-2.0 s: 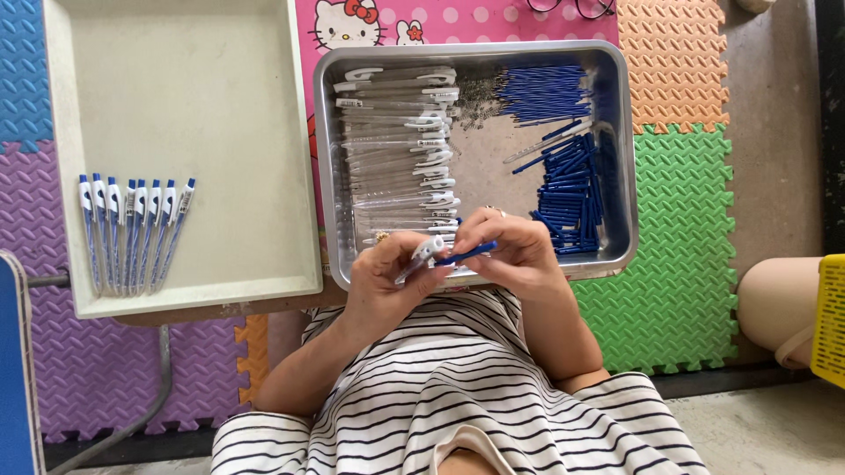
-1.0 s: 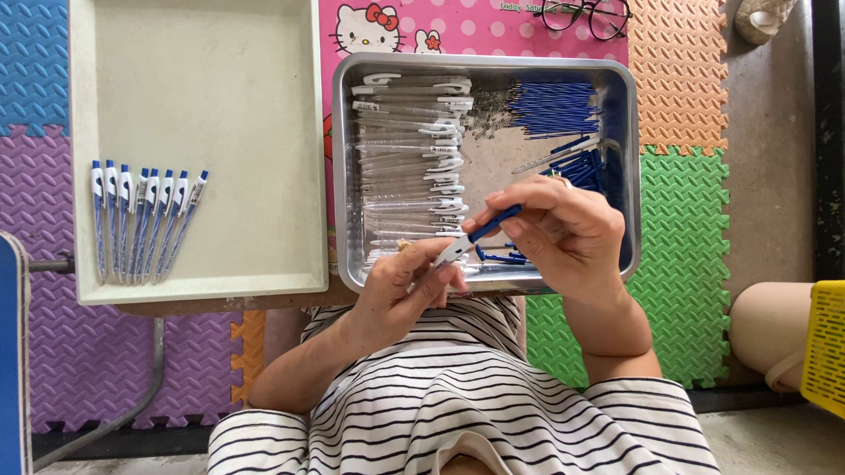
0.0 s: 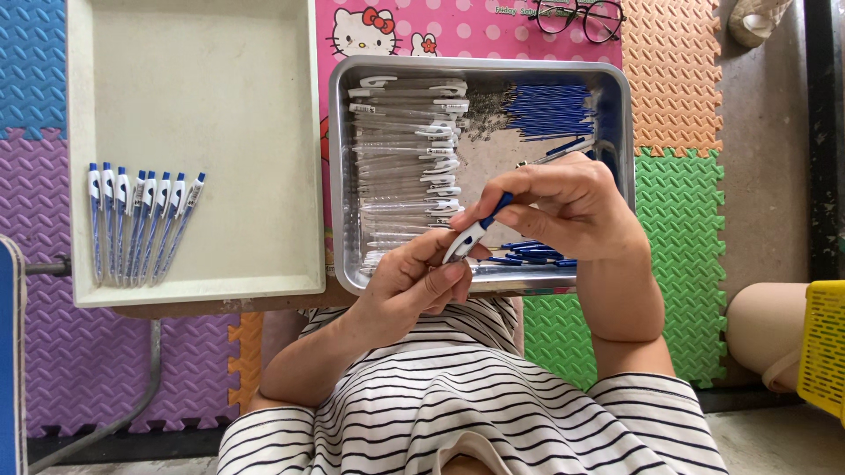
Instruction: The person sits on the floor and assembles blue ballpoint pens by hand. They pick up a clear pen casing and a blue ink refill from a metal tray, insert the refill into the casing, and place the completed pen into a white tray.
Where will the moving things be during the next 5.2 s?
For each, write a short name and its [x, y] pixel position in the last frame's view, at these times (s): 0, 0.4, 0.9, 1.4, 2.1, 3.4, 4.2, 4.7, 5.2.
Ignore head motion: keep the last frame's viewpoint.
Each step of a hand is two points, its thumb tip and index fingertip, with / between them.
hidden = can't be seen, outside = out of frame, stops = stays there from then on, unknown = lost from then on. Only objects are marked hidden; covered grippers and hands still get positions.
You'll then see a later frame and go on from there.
clear pen casing with white clip: [457, 251] [468, 229] [467, 227] [469, 227] [459, 223] [447, 202] [444, 209] [441, 199] [448, 217]
blue pen plunger: [496, 210] [504, 185] [491, 182] [489, 184] [485, 191] [464, 162] [458, 160] [455, 158] [466, 173]
left hand: [454, 266]/[477, 242] [470, 257]/[495, 232] [474, 254]/[496, 259] [476, 251]/[497, 259] [463, 237]/[478, 223] [453, 227]/[472, 228] [454, 242]/[476, 243] [446, 230]/[456, 259] [457, 253]/[466, 270]
right hand: [489, 218]/[476, 220] [493, 194]/[476, 188] [495, 205]/[478, 160] [492, 217]/[474, 168] [483, 215]/[414, 155] [487, 152]/[390, 152] [442, 164]/[369, 190] [404, 212]/[363, 190] [464, 143]/[370, 137]

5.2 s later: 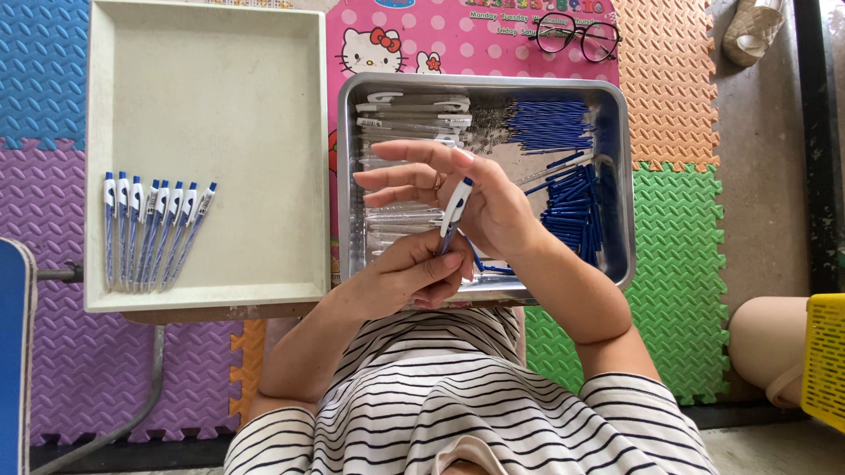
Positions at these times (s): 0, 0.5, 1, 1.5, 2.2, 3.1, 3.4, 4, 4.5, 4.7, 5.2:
clear pen casing with white clip: [450, 224] [437, 209] [406, 180] [204, 218] [181, 224] [208, 233] stops
blue pen plunger: [467, 182] [454, 150] [415, 136] [222, 182] [206, 191] [230, 188] stops
thin blue ink refill: hidden hidden hidden hidden hidden hidden hidden hidden [627, 257] [565, 249] [533, 256]
left hand: [458, 259]/[467, 276] [454, 235]/[475, 244] [421, 212]/[435, 204] [220, 227]/[214, 215] [204, 225]/[185, 212] [480, 173]/[481, 165] [479, 169]/[484, 167] [421, 152]/[424, 144] [437, 229]/[435, 216] [452, 252]/[453, 243] [451, 265]/[448, 250]
right hand: [466, 153]/[376, 147] [419, 221]/[403, 126] [446, 206]/[452, 100] [613, 211]/[604, 166] [643, 225]/[668, 191] [610, 228]/[603, 201] [599, 213]/[589, 191] [545, 149]/[546, 140] [604, 242]/[610, 221] [556, 254]/[549, 248] [510, 261]/[522, 256]

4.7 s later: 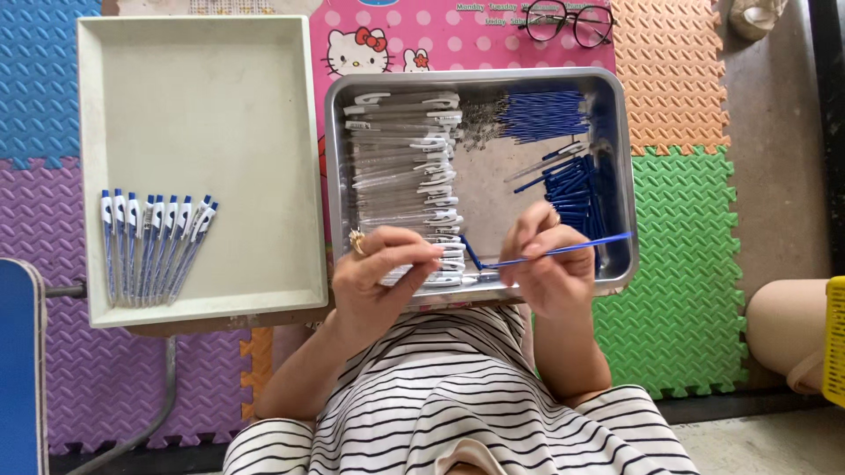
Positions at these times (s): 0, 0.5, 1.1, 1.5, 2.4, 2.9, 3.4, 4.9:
thin blue ink refill: [557, 251] [522, 261] [514, 258] [476, 255] [578, 239] [540, 246] [530, 239] hidden
small metal spring: [440, 259] [437, 270] [443, 268] hidden hidden [495, 254] [487, 246] hidden
clear pen casing with white clip: hidden hidden hidden hidden hidden [433, 255] [439, 253] [390, 282]
left hand: [439, 259]/[439, 251] [438, 273]/[432, 259] [440, 271]/[436, 263] [443, 265]/[444, 260] [434, 135]/[443, 127] [453, 259]/[465, 245] [451, 259]/[471, 240] [412, 284]/[422, 258]
right hand: [547, 257]/[541, 250] [498, 266]/[511, 261] [487, 264]/[500, 258] [501, 252]/[479, 244] [599, 234]/[587, 225] [571, 246]/[556, 241] [539, 239]/[534, 222] [504, 252]/[502, 232]

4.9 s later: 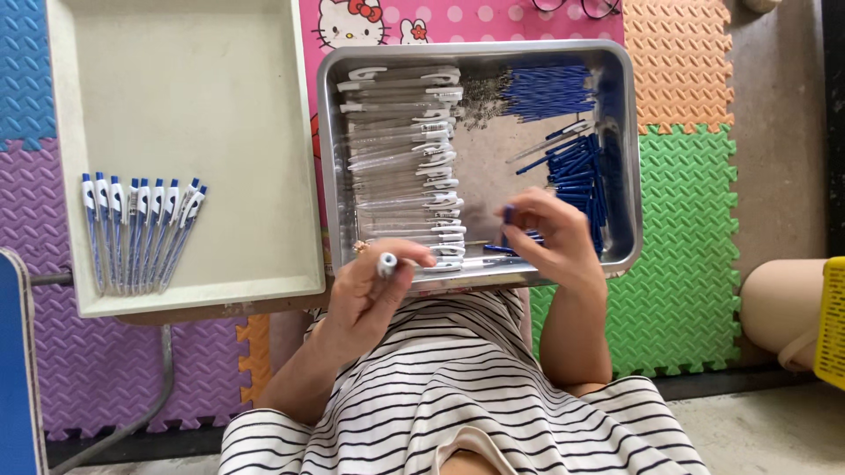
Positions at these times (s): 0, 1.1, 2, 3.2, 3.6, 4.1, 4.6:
clear pen casing with white clip: [385, 268] [413, 254] [445, 267] [461, 249] [464, 245] [457, 230] [454, 230]
blue pen plunger: [507, 224] [492, 244] [481, 227] [485, 209] [487, 207] [480, 191] [476, 193]
left hand: [408, 270]/[418, 242] [461, 275]/[458, 241] [449, 279]/[482, 247] [457, 271]/[482, 274] [465, 266]/[492, 268] [464, 251]/[485, 247] [458, 249]/[473, 233]
right hand: [504, 234]/[502, 213] [511, 250]/[501, 236] [482, 226]/[473, 216] [489, 229]/[468, 186] [496, 234]/[471, 186] [448, 253]/[462, 158] [480, 227]/[428, 130]

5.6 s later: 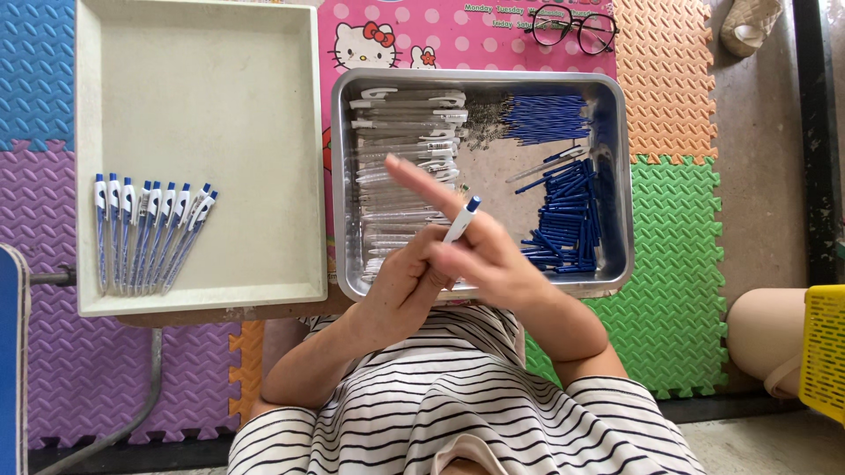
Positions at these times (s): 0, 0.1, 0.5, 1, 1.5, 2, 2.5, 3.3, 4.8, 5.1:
clear pen casing with white clip: [453, 235] [455, 241] [459, 245] [437, 212] [411, 216] [221, 208] [197, 226] [208, 226] stops
blue pen plunger: [473, 205] [480, 208] [466, 194] [450, 179] [421, 164] [236, 169] [220, 183] [230, 176] stops
left hand: [450, 255]/[465, 253] [453, 260]/[471, 253] [459, 265]/[471, 264] [436, 241]/[452, 245] [415, 232]/[437, 227] [227, 215]/[209, 187] [202, 234]/[182, 224] [455, 152]/[457, 158] [491, 118]/[494, 109] [496, 113]/[496, 111]
right hand: [446, 237]/[402, 164] [500, 194]/[422, 133] [479, 190]/[400, 154] [408, 236]/[386, 165] [464, 213]/[420, 147] [602, 205]/[578, 169] [603, 214]/[593, 175] [607, 220]/[592, 192] [564, 120]/[567, 114] [579, 117]/[580, 108]

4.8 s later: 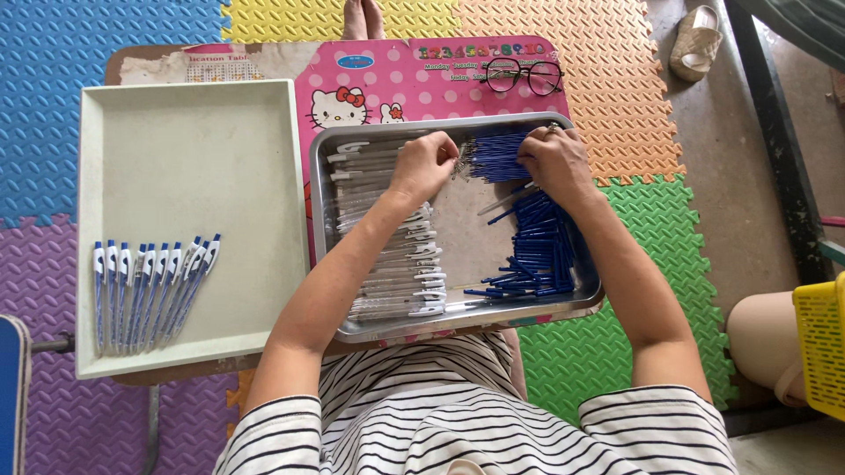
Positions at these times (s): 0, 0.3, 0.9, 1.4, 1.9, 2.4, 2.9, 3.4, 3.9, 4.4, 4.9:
thin blue ink refill: hidden [523, 144] [546, 171] [584, 190] [528, 267] [524, 264] [438, 281] [574, 253] [515, 267] [508, 266] [470, 250]
small metal spring: hidden hidden hidden hidden [451, 277] [456, 274] [462, 275] [467, 276] [471, 276] [467, 274] hidden
clear pen casing with white clip: hidden hidden hidden hidden hidden hidden hidden hidden [407, 275] [413, 276] [425, 272]
left hand: [455, 164]/[456, 156] [458, 160]/[458, 158] [457, 173]/[465, 162] [476, 231]/[472, 225] [446, 276]/[447, 271] [448, 275]/[448, 272] [451, 289]/[447, 269] [393, 248]/[396, 249] [408, 276]/[412, 270] [410, 277]/[414, 274] [423, 283]/[430, 265]
right hand: [522, 160]/[523, 154] [532, 157]/[531, 149] [540, 173]/[539, 165] [597, 187]/[600, 185] [566, 263]/[568, 257] [556, 262]/[560, 255] [470, 256]/[457, 258] [597, 247]/[588, 237] [543, 264]/[536, 261] [528, 261]/[525, 258] [463, 252]/[488, 216]

